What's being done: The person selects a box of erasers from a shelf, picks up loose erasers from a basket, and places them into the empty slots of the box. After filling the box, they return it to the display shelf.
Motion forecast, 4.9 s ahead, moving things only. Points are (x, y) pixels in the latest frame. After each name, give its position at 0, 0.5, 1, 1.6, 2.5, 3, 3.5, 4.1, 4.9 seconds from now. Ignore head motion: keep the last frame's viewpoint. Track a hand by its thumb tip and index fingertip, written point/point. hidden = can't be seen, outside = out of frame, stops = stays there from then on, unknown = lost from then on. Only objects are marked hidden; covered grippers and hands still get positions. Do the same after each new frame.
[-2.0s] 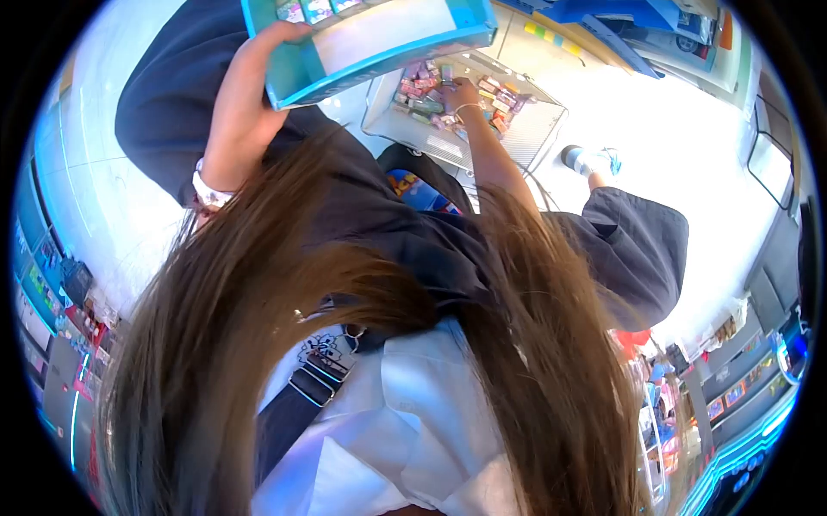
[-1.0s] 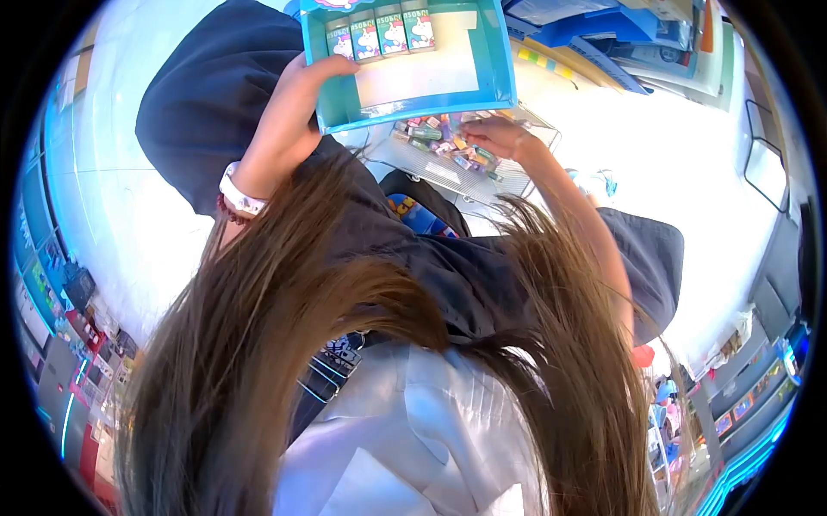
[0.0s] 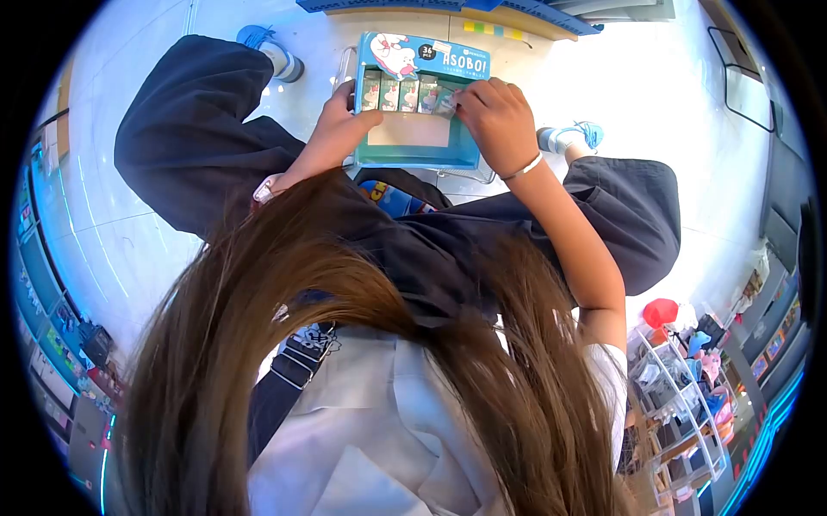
teal ASOBO eraser display box: (419, 108) (416, 112) (419, 108) (340, 66) (275, 55) (301, 52) (363, 67) (382, 76) (398, 85)
green eraser with white cartoon: (447, 101) (442, 119) (445, 100) (390, 65) (281, 16) (311, 14) (384, 41) (406, 60) (424, 75)
green eraser with white cartoon: hidden hidden hidden hidden hidden hidden (486, 59) (450, 55) (442, 75)
left hand: (378, 108)/(374, 85) (380, 111)/(376, 91) (380, 111)/(380, 89) (284, 63)/(292, 51) (239, 72)/(233, 50) (255, 69)/(257, 45) (314, 73)/(319, 58) (341, 79)/(343, 67) (360, 93)/(357, 74)
right hand: (467, 108)/(463, 98) (454, 135)/(442, 96) (448, 119)/(453, 104) (482, 105)/(490, 82) (381, 93)/(379, 77) (420, 70)/(424, 59) (510, 54)/(503, 43) (467, 73)/(461, 46) (444, 96)/(450, 81)

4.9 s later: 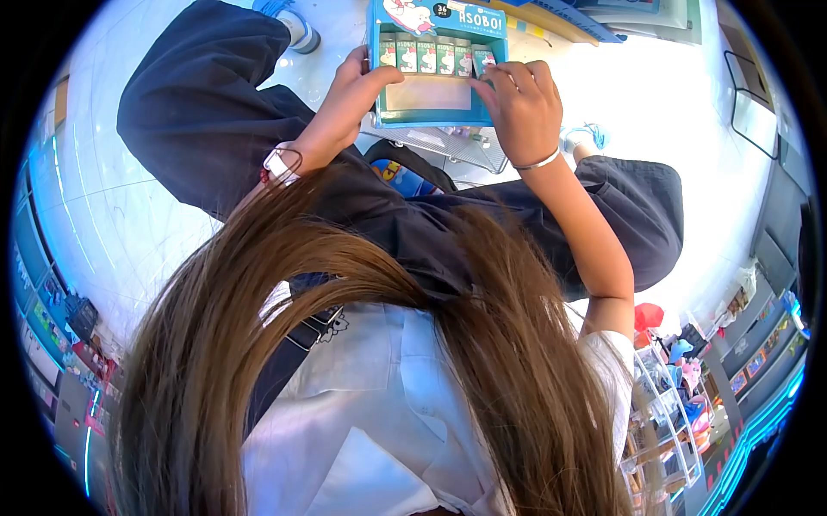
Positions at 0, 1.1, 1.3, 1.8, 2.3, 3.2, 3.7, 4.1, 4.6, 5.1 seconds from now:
teal ASOBO eraser display box: (437, 67) (445, 71) (449, 76) (422, 57) (439, 70) (392, 49) (400, 54) (405, 57) (402, 61) (402, 65)
green eraser with white cartoon: (464, 61) (471, 62) (476, 64) (450, 34) (472, 51) hidden hidden hidden (421, 38) (422, 42)
green eraser with white cartoon: (483, 63) (487, 66) (492, 66) (470, 33) (492, 53) hidden hidden hidden (440, 34) (440, 39)
small pale green eraser: (479, 139) (479, 139) (479, 139) (479, 139) (479, 139) (479, 139) (472, 137) (469, 129) (445, 127) (449, 117)
left hand: (399, 69)/(394, 50) (406, 76)/(403, 52) (408, 80)/(404, 54) (380, 55)/(378, 36) (389, 62)/(392, 45) (341, 35)/(350, 31) (343, 86)/(340, 38) (358, 81)/(342, 35) (343, 42)/(362, 32) (363, 74)/(367, 43)
right hand: (482, 85)/(491, 71) (489, 84)/(500, 78) (489, 80)/(509, 75) (517, 58)/(536, 34) (505, 65)/(498, 50) (498, 89)/(499, 85) (480, 144)/(479, 142) (475, 125)/(477, 125) (465, 123)/(466, 121) (462, 110)/(467, 111)

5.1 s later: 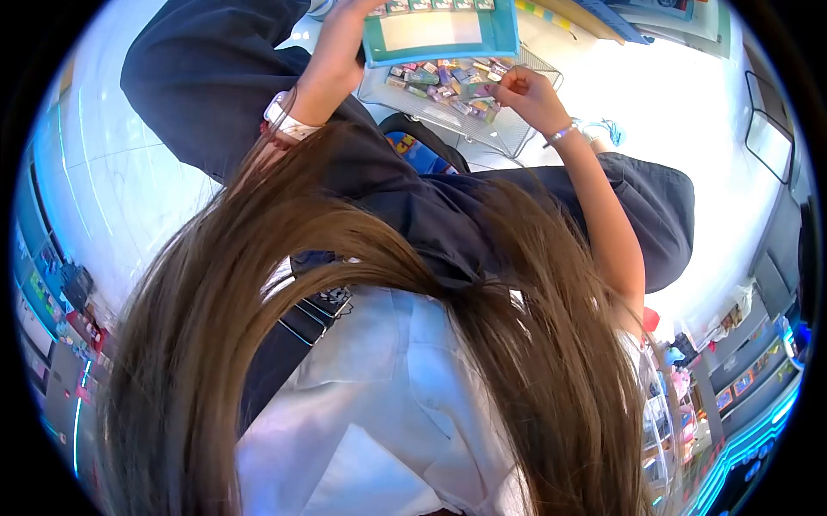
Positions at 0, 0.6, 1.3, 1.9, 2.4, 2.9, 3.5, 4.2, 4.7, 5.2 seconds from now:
teal ASOBO eraser display box: (439, 26) (406, 13) (407, 11) (422, 20) (457, 30) (459, 44) (478, 52) (500, 62) (502, 69) (504, 73)
green eraser with white cartoon: (464, 4) hidden hidden outside (477, 10) (483, 28) (501, 43) (517, 66) (524, 67) (527, 70)
green eraser with white cartoon: (485, 4) hidden hidden outside (496, 11) (501, 33) (519, 46) (532, 75) (541, 75) (544, 80)
purple cartoon eraser: hidden hidden (445, 81) (484, 93) (473, 85) (480, 71) (452, 79) (447, 105) (435, 94) (433, 93)
left hand: (394, 30)/outside outside outside outside (405, 18)/(414, 1) (413, 74)/(432, 27) (438, 29)/(447, 17) (456, 43)/(452, 26) (458, 37)/(461, 25) (456, 38)/(463, 31)
right hand: (492, 86)/(496, 89) (484, 104)/(484, 103) (438, 76)/(445, 76) (493, 98)/(508, 89) (478, 110)/(501, 91) (510, 72)/(474, 73) (485, 81)/(452, 90) (448, 94)/(444, 100) (452, 85)/(448, 76) (446, 83)/(458, 78)

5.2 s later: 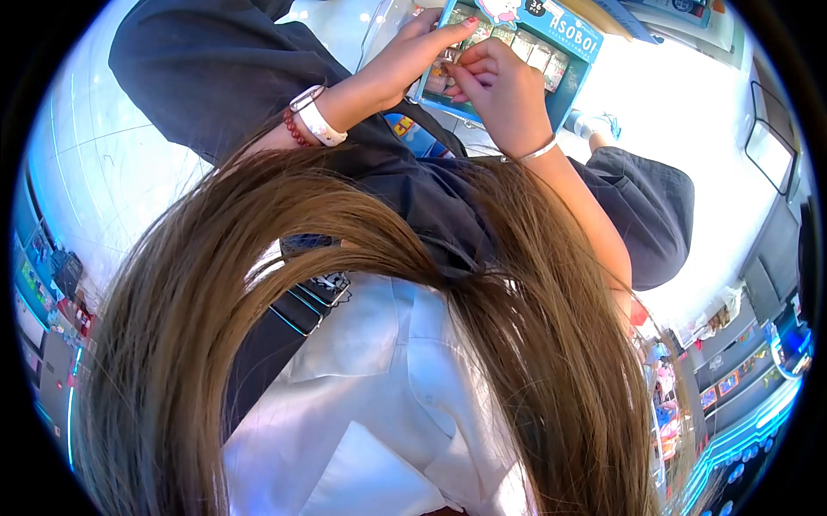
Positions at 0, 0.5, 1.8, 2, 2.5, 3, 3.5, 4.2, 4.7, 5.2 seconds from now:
teal ASOBO eraser display box: (514, 59) (507, 60) (486, 49) (465, 40) (449, 22) (455, 21) (461, 16) (483, 47) stops
green eraser with white cartoon: (539, 58) (535, 54) (522, 29) hidden hidden hidden outside (508, 38) stops
green eraser with white cartoon: (556, 70) (552, 64) (541, 32) hidden hidden hidden outside (525, 44) stops
purple cartoon eraser: (439, 75) (438, 70) (425, 52) (408, 44) (401, 31) (409, 36) (412, 37) (425, 64) (428, 68) (431, 70)
purple cartoon eraser: hidden hidden hidden hidden hidden hidden hidden (568, 96) (485, 59) (472, 63)
left hand: (467, 20)/(473, 14) (457, 24)/(468, 15) outside (408, 10)/(421, 0) (388, 1)/outside (402, 1)/(403, 1) (413, 1)/outside (449, 23)/(453, 9) (446, 28)/(450, 17) (449, 25)/(452, 20)
right hand: (453, 66)/(466, 61) (464, 63)/(461, 41) (548, 54)/(535, 51) (655, 43)/(628, 53) (486, 73)/(493, 70) (520, 64)/(533, 52) (532, 58)/(531, 57) (590, 97)/(576, 73) (507, 68)/(494, 51) (490, 68)/(493, 60)

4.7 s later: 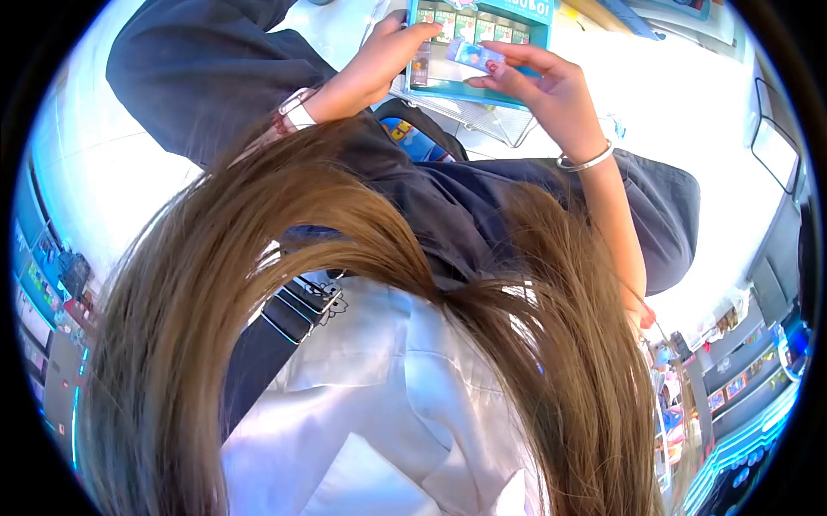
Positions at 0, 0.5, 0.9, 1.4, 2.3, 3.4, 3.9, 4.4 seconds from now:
teal ASOBO eraser display box: (478, 49) (480, 49) (484, 54) (486, 56) (477, 59) (434, 5) outside (472, 8)
green eraser with white cartoon: (503, 35) (506, 37) (507, 44) (513, 47) (510, 41) hidden outside outside
green eraser with white cartoon: (521, 39) (523, 39) (525, 47) (531, 53) hidden hidden outside (535, 2)
purple cartoon eraser: (420, 70) (422, 71) (424, 70) (427, 71) (419, 64) (369, 9) (401, 11) (408, 21)
purple cartoon eraser: (476, 57) (464, 63) (459, 71) (446, 75) (441, 66) (396, 5) (425, 11) (432, 22)
left hand: (436, 26)/(441, 16) (438, 24)/(443, 18) (441, 25)/(444, 18) (446, 26)/(443, 15) (441, 36)/(448, 11) (373, 24)/outside (413, 8)/outside outside
right hand: (499, 65)/(486, 49) (482, 67)/(486, 58) (477, 77)/(481, 75) (460, 84)/(465, 74) (532, 40)/(522, 31) (510, 75)/(525, 61) (500, 62)/(515, 60) (520, 75)/(521, 54)

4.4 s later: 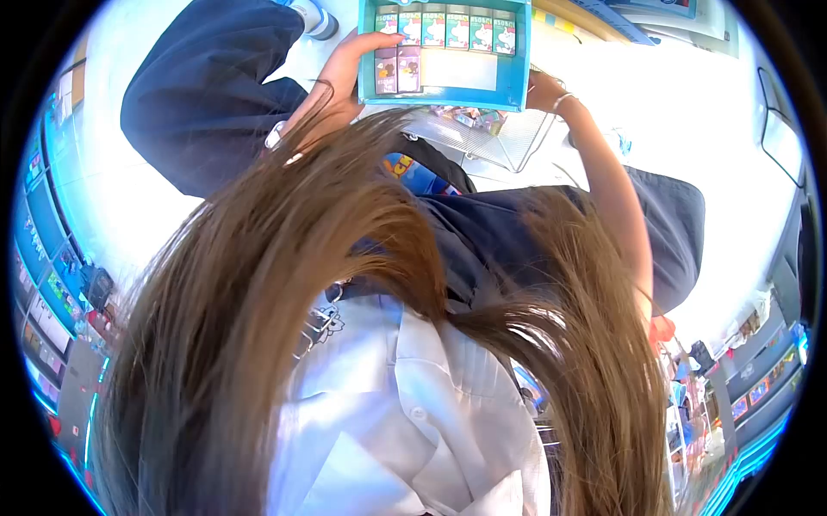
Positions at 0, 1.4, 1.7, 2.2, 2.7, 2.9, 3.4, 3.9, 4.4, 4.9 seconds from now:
teal ASOBO eraser display box: (445, 52) (463, 83) (467, 85) (464, 87) (462, 91) (462, 90) (481, 99) (473, 100) (412, 56) (410, 45)
green eraser with white cartoon: (481, 34) (491, 62) (493, 72) (496, 69) (492, 79) (491, 78) hidden hidden hidden (440, 19)
green eraser with white cartoon: (504, 36) hidden (513, 77) (516, 78) (513, 82) (511, 82) (528, 103) (509, 75) (487, 47) (463, 20)
purple cartoon eraser: (386, 72) (396, 98) (402, 103) (402, 106) (401, 109) (401, 109) (421, 116) (410, 115) (353, 68) (362, 68)
purple cartoon eraser: (408, 71) (418, 100) (421, 105) (424, 108) (421, 110) (422, 111) (427, 111) (431, 111) (375, 63) (384, 63)
purple cartoon eraser: hidden (465, 109) (452, 115) (443, 115) (441, 112) (443, 113) (429, 95) (414, 77) (398, 57) (404, 56)
left hand: (393, 32)/(403, 30) (416, 62)/(420, 45) (423, 67)/(421, 42) (420, 69)/(424, 52) (419, 72)/(431, 48) (420, 69)/(434, 49) (434, 66)/(451, 63) (422, 66)/(440, 61) (344, 41)/(359, 8) (386, 74)/(367, 12)
right hand: (514, 101)/(514, 79) (465, 110)/(471, 87) (456, 112)/(455, 99) (460, 103)/(478, 95) (446, 128)/(458, 117) (444, 127)/(460, 117) (422, 136)/(441, 117) (422, 134)/(450, 123) (580, 63)/(577, 76) (499, 86)/(512, 84)

